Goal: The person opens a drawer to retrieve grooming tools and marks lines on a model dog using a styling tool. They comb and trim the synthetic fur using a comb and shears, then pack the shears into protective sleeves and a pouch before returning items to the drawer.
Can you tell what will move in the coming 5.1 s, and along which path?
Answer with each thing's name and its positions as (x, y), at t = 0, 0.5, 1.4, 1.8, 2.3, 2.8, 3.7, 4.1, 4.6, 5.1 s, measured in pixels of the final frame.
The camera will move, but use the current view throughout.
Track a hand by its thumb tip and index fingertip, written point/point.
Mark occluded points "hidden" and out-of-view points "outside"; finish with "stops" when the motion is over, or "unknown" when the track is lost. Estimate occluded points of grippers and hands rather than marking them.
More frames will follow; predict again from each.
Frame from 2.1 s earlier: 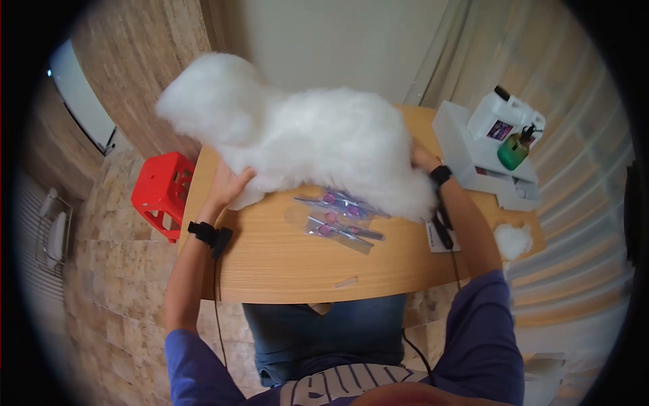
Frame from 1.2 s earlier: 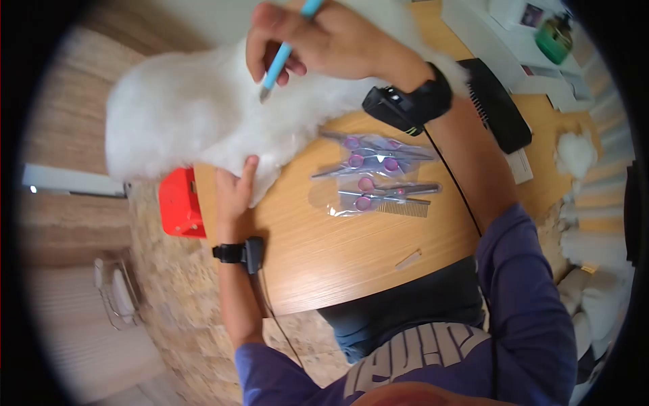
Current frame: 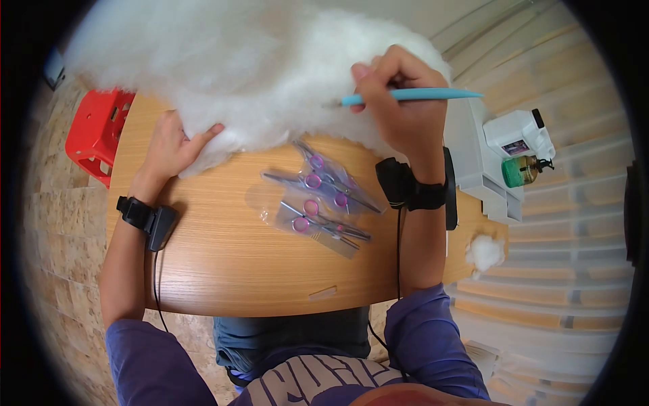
blue pen-shaped styling tool: (408, 94) (398, 96) (414, 95) (389, 102) (422, 91) (429, 92) (451, 91) (459, 90) (453, 86) (453, 79)
right hand: (349, 71)/(372, 93) (330, 81)/(364, 95) (364, 69)/(387, 94) (333, 89)/(365, 108) (379, 68)/(406, 92) (387, 69)/(415, 93) (414, 64)/(443, 92) (424, 65)/(448, 95) (412, 65)/(442, 91) (418, 49)/(443, 83)

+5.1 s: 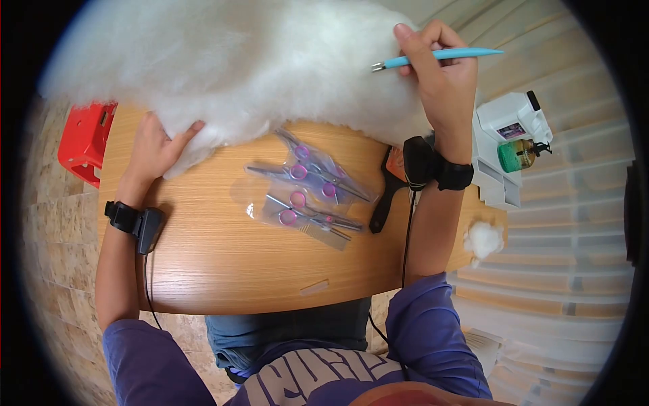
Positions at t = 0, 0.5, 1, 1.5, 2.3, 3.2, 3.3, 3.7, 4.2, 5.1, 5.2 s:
white fluffy model dog: (251, 66) (254, 66) (254, 65) (256, 67) (255, 65) (247, 66) (248, 63) (225, 60) (228, 74) stops
blue pen-shaped styling tool: (437, 55) (452, 54) (473, 63) (477, 61) (448, 65) (512, 81) (478, 68) (369, 5) (351, 13) (353, 31) (351, 31)
left hand: (198, 124)/(191, 110) (197, 124)/(189, 110) (197, 124)/(191, 111) (196, 124)/(189, 112) (198, 124)/(192, 112) (201, 125)/(193, 106) (200, 125)/(192, 105) (201, 128)/(195, 108) (199, 135)/(194, 115) (196, 136)/(189, 121) (196, 138)/(188, 125)
right hand: (397, 26)/(426, 60) (425, 25)/(448, 59) (447, 34)/(467, 67) (446, 35)/(462, 65) (421, 57)/(445, 76) (494, 26)/(489, 61) (439, 13)/(431, 41) outside/(321, 12) outside/(369, 1) (330, 12)/(345, 37) (327, 11)/(344, 36)

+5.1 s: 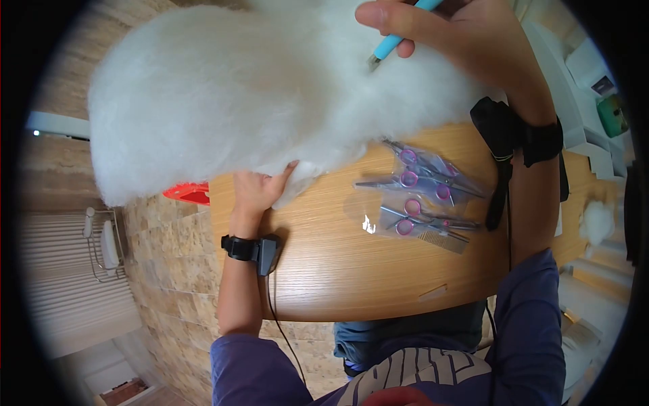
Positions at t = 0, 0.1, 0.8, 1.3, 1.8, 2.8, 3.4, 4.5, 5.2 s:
blue pen-shaped styling tool: (404, 29) (401, 30) (448, 12) (449, 1) (460, 0) outside outside (482, 1) (485, 0)
right hand: (361, 17)/(398, 38) (358, 16)/(397, 37) outside/(420, 15) outside/(436, 3) outside/(454, 17) outside/(466, 3) outside/(472, 21) outside/(476, 11) outside

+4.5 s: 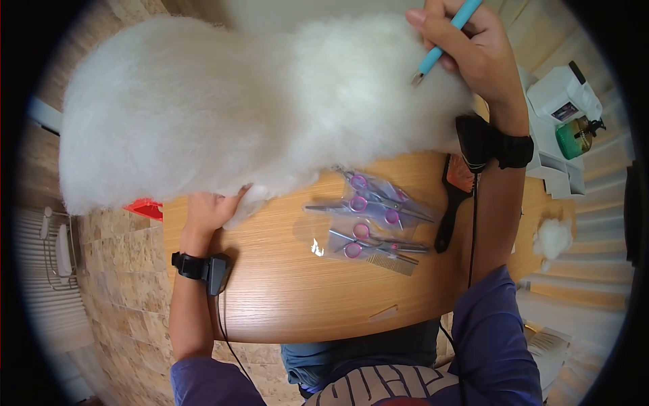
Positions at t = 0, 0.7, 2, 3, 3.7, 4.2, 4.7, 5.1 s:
white fluffy model dog: (274, 107) (275, 110) (269, 109) (273, 104) (260, 108) (259, 109) (259, 117) (264, 118)
blue pen-shaped styling tool: (448, 37) (451, 36) (462, 36) (505, 24) (379, 25) (369, 38) (350, 76) (365, 72)
right hand: (415, 12)/(440, 45) outside/(451, 34) outside/(466, 11) (450, 1)/(453, 27) (326, 14)/(327, 50) (315, 34)/(328, 72) (310, 64)/(333, 92) (344, 22)/(357, 56)

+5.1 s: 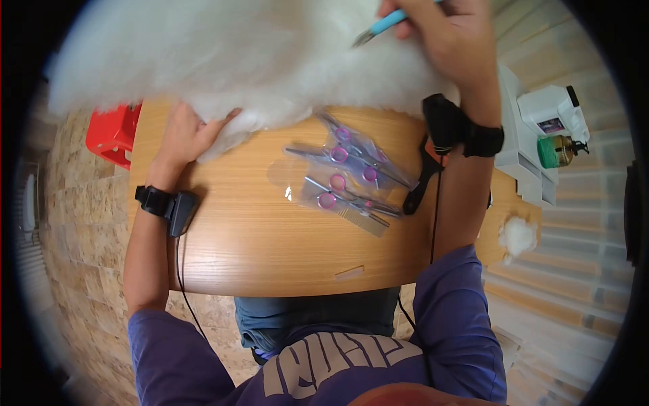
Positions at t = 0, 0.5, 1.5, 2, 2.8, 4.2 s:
white fluffy model dog: (264, 56) (263, 71) (262, 69) (263, 82) (263, 58) (266, 48)
blue pen-shaped styling tool: (390, 21) outside (410, 46) outside (409, 25) outside
right hand: outside/(386, 8) outside/(394, 4) (383, 1)/(395, 31) outside outside/(403, 13) outside

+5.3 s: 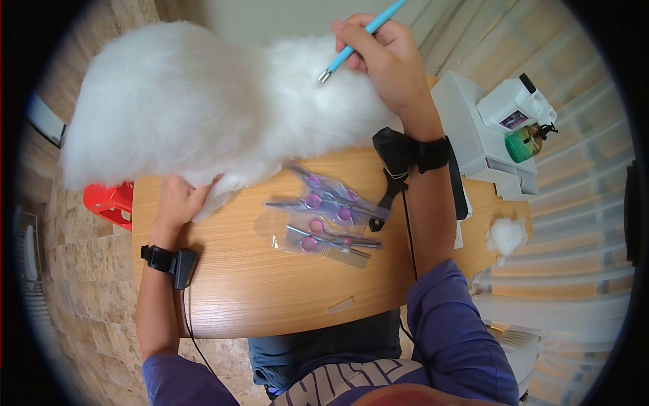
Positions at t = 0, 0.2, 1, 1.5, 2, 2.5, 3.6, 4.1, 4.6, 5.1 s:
white fluffy model dog: (238, 112) (237, 112) (234, 134) (236, 129) (232, 126) (234, 129) (189, 111) (184, 122) (228, 159) (228, 159)
blue pen-shaped styling tool: (362, 38) (360, 45) hidden hidden (328, 73) (332, 82) (273, 191) (348, 210) (346, 214) (340, 209)
left hand: (207, 179)/(201, 172) (208, 179)/(203, 170) (212, 177)/(212, 167) (210, 177)/(208, 169) (212, 176)/(208, 168) (211, 176)/(211, 165) (221, 172)/(214, 163) (174, 154)/(155, 151) (310, 245)/(308, 225) (286, 219)/(285, 219)
right hand: (336, 29)/(339, 51) (336, 31)/(341, 54) (336, 20)/(319, 44) (337, 29)/(328, 50) (331, 42)/(328, 59) (330, 45)/(331, 63) (262, 224)/(279, 213) (361, 166)/(333, 217) (353, 184)/(329, 220) (360, 175)/(335, 208)

